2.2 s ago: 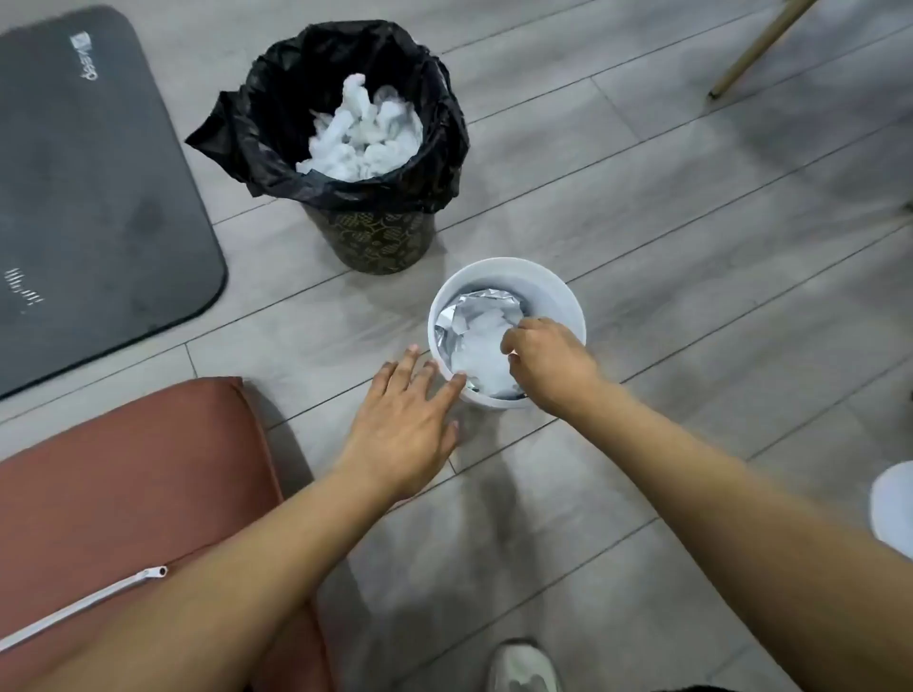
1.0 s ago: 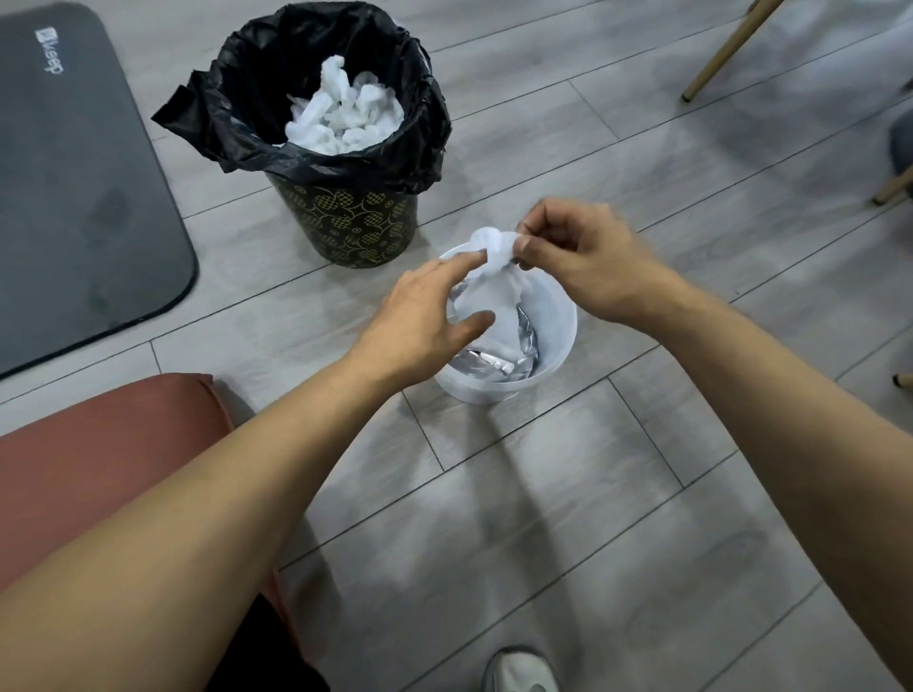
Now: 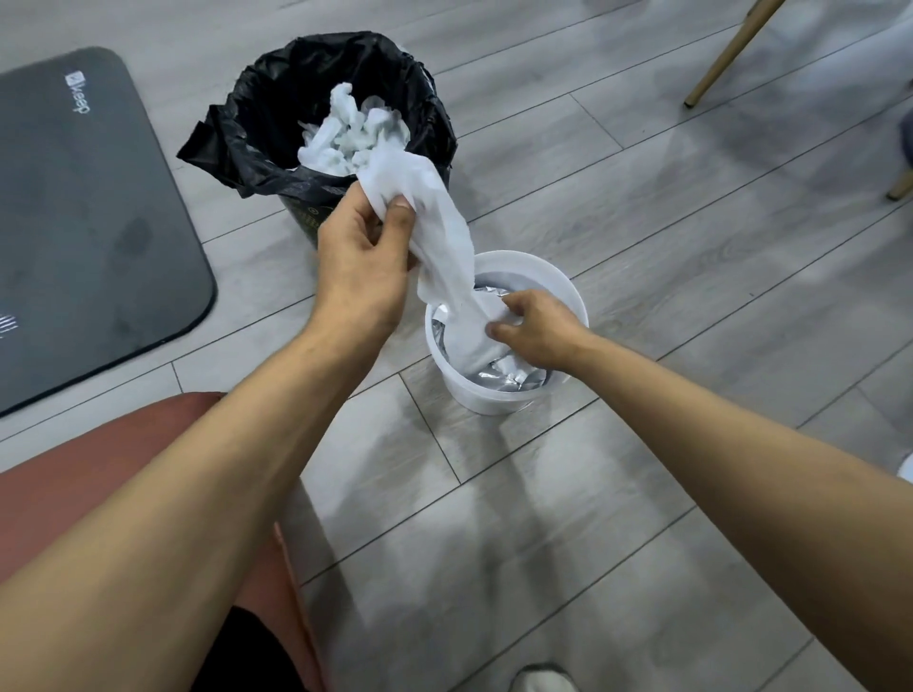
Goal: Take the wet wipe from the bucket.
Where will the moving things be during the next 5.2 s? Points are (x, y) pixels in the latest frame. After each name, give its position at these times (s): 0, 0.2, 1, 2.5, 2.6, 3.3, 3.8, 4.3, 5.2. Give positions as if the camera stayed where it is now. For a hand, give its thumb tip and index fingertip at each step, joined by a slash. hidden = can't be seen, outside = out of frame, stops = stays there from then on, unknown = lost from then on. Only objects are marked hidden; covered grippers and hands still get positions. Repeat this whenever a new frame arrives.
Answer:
white wet wipe: (442, 250) (418, 256) (395, 276) (320, 266) (315, 269) (202, 277) outside outside outside
left hand: (397, 200)/(413, 189) (363, 180)/(374, 172) (323, 181)/(329, 201) (319, 259)/(295, 275) (300, 261)/(274, 279) (130, 272)/(106, 237) outside unknown
right hand: (490, 326)/(508, 332) (512, 339)/(523, 336) (516, 282)/(533, 298) (333, 241)/(344, 263) (328, 246)/(341, 265) (249, 213)/(228, 169) outside outside outside

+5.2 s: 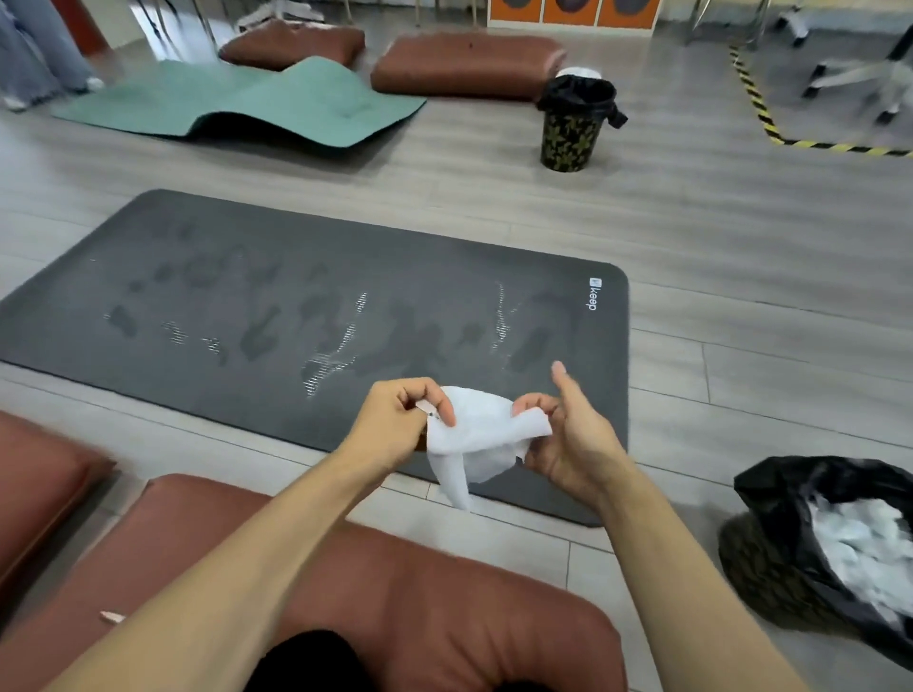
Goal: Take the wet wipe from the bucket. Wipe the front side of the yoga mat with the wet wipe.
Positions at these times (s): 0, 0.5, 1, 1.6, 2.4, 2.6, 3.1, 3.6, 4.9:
white wet wipe: (476, 435) (472, 343) (475, 332) (566, 321) (577, 293) (602, 265) (524, 260) (497, 244) (567, 267)
left hand: (412, 427)/(448, 425) (466, 329)/(477, 329) (475, 330)/(485, 333) (486, 335)/(491, 329) (491, 290)/(486, 280) stops
right hand: (538, 372)/(512, 415) (486, 322)/(484, 320) (484, 339)/(474, 319) (577, 330)/(570, 318) (585, 299)/(582, 286) (608, 270)/(607, 263) (531, 267)/(527, 264) (492, 263)/(486, 263) (568, 270)/(569, 270)

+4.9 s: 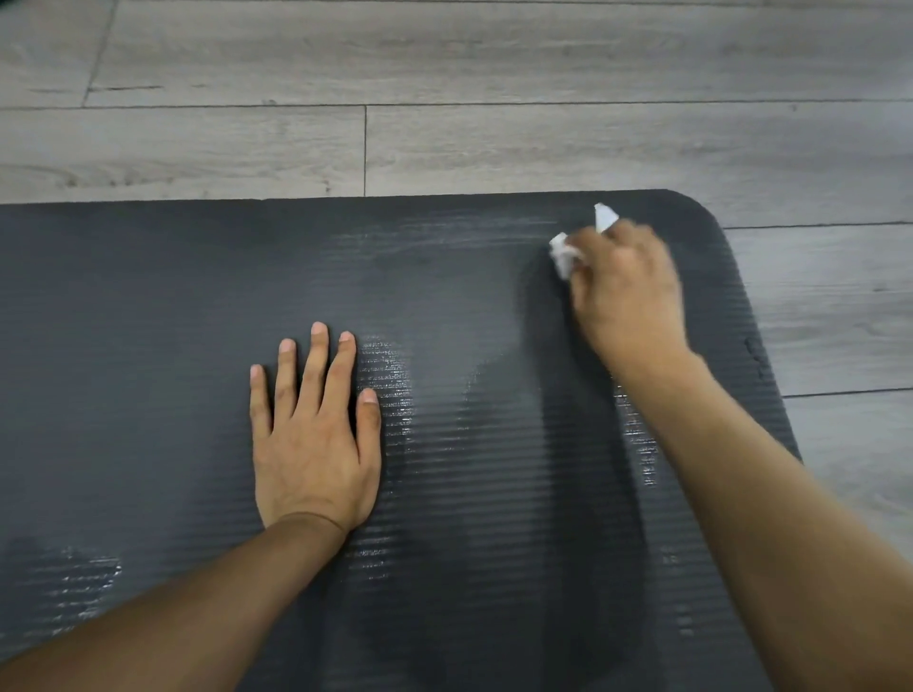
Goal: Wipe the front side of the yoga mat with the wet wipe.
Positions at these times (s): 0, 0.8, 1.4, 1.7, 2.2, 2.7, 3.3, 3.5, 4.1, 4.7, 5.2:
white wet wipe: (578, 243) (371, 268) (390, 310) (715, 314) (714, 313) (684, 323) (760, 368) (549, 360) (716, 414) (756, 443) (639, 485)
left hand: (362, 390)/(341, 340) (350, 389)/(335, 340) (342, 390)/(324, 338) (346, 390)/(330, 339) (425, 550)/(344, 454) outside/(339, 505) outside/(340, 505) outside/(343, 501) outside/(345, 502) stops
right hand: (583, 252)/(584, 249) (373, 320)/(349, 314) (361, 360)/(348, 349) (719, 345)/(702, 314) (714, 335)/(696, 305) (674, 340)/(661, 314) (769, 402)/(738, 379) (554, 396)/(527, 372) (706, 439)/(690, 411) (781, 475)/(754, 435) (637, 528)/(617, 493)

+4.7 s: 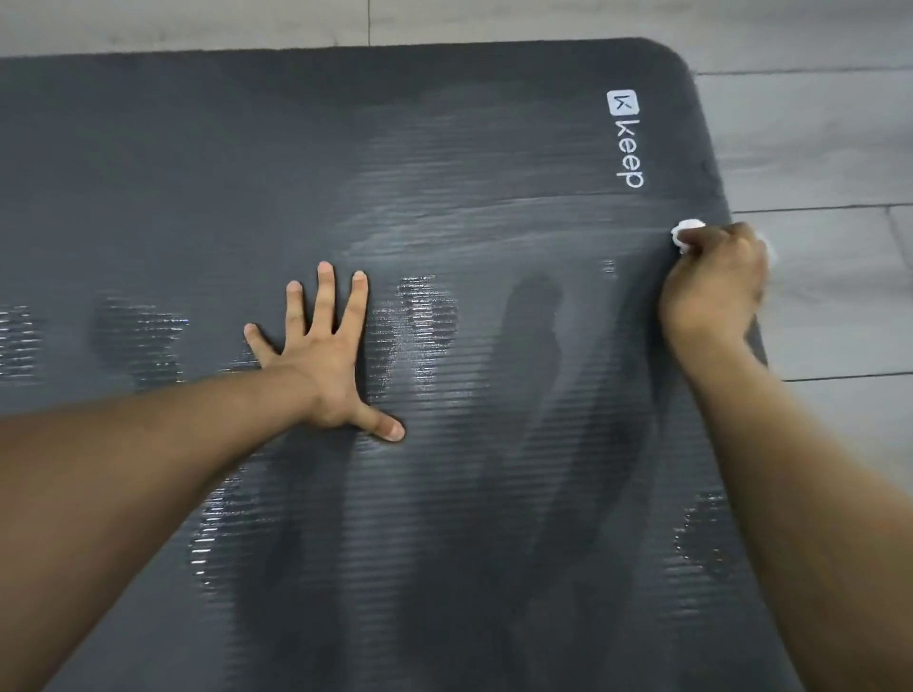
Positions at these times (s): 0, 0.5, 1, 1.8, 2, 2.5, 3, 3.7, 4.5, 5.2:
white wet wipe: (696, 234) (596, 267) (694, 273) (474, 329) (708, 326) (530, 360) (413, 407) (437, 447) (762, 501) (774, 510)
left hand: (415, 444)/(362, 270) (415, 442)/(362, 267) (398, 488)/(399, 397) (427, 602)/(410, 464) (430, 607)/(406, 466) (432, 608)/(409, 465) (430, 609)/(410, 465) outside/(400, 611) outside/(405, 608) outside/(407, 607)
right hand: (713, 253)/(697, 231) (594, 302)/(579, 278) (702, 298)/(691, 271) (487, 365)/(465, 351) (729, 353)/(708, 326) (544, 395)/(525, 379) (431, 439)/(411, 423) (457, 485)/(431, 467) (783, 542)/(745, 504) (804, 543)/(769, 512)

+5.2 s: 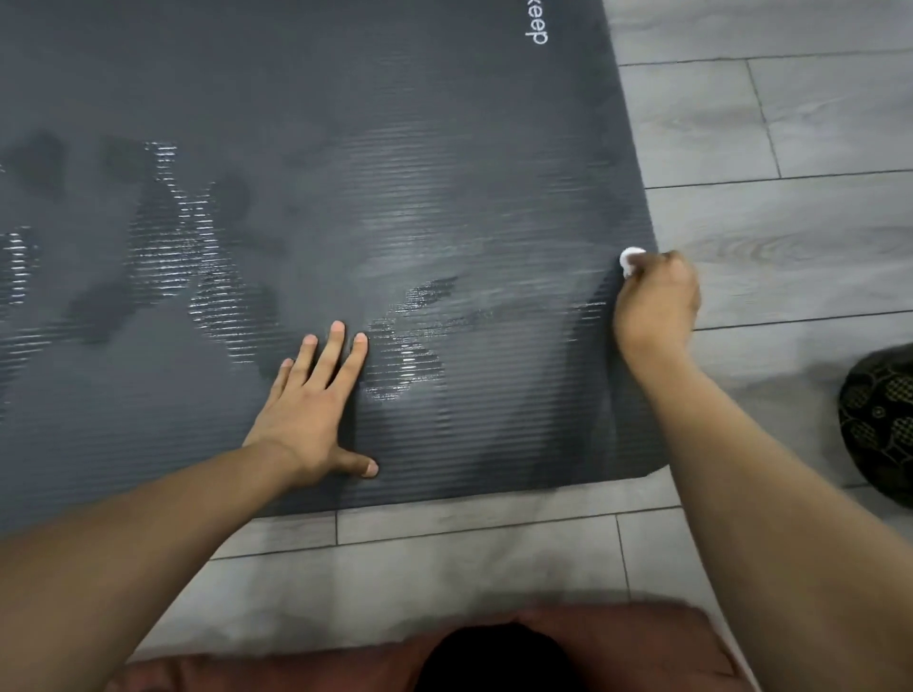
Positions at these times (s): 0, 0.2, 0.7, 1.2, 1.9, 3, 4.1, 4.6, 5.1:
white wet wipe: (633, 261) (414, 304) (410, 290) (554, 321) (598, 325) (500, 364) (332, 483) (582, 404) (614, 320)
left hand: (387, 465)/(356, 326) (384, 464)/(356, 326) (343, 470)/(314, 372) (343, 472)/(315, 373) (332, 489)/(318, 372) (331, 487)/(320, 370) (332, 486)/(319, 370) (329, 484)/(318, 369) (453, 374)/(443, 299)
right hand: (652, 278)/(633, 268) (425, 340)/(410, 329) (427, 320)/(408, 315) (567, 350)/(552, 333) (607, 351)/(590, 342) (510, 400)/(493, 387) (342, 485)/(337, 473) (584, 421)/(576, 409) (617, 332)/(607, 321)

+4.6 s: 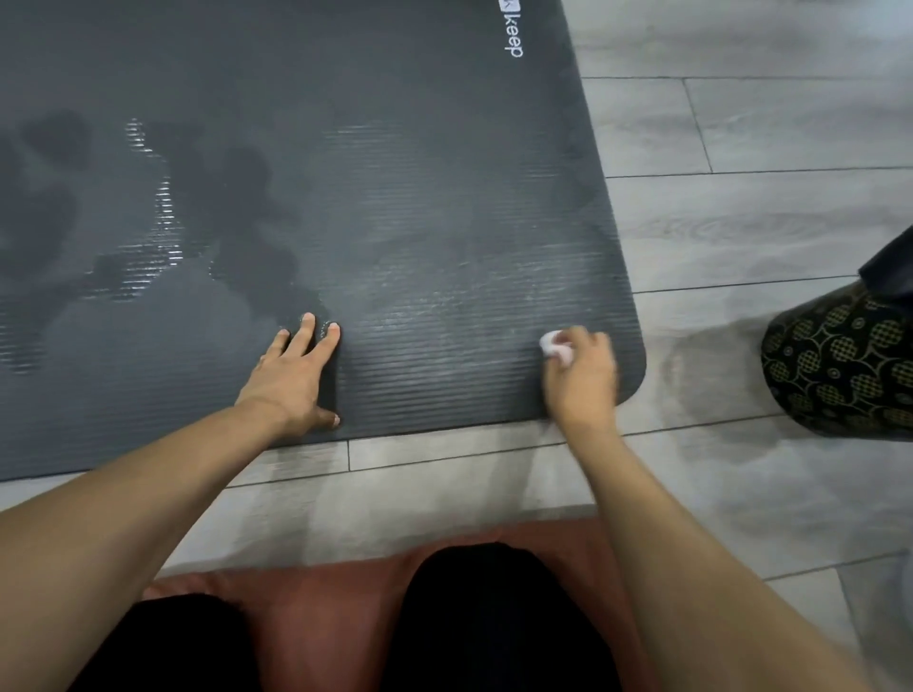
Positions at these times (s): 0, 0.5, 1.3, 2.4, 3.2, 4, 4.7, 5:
white wet wipe: (556, 347) (580, 280) (560, 89) (603, 295) (541, 21) (563, 98) (590, 227) (576, 344)
left hand: (340, 421)/(329, 322) (449, 323)/(439, 260) (478, 268)/(455, 207) (502, 275)/(496, 225) (509, 178)/(503, 128) (509, 178)/(504, 131) (440, 389)/(437, 344) (421, 413)/(431, 351)
right hand: (559, 361)/(552, 352) (584, 290)/(575, 282) (574, 90)/(560, 87) (605, 309)/(600, 291) (557, 28)/(542, 25) (570, 108)/(560, 102) (607, 241)/(587, 231) (586, 360)/(572, 346)

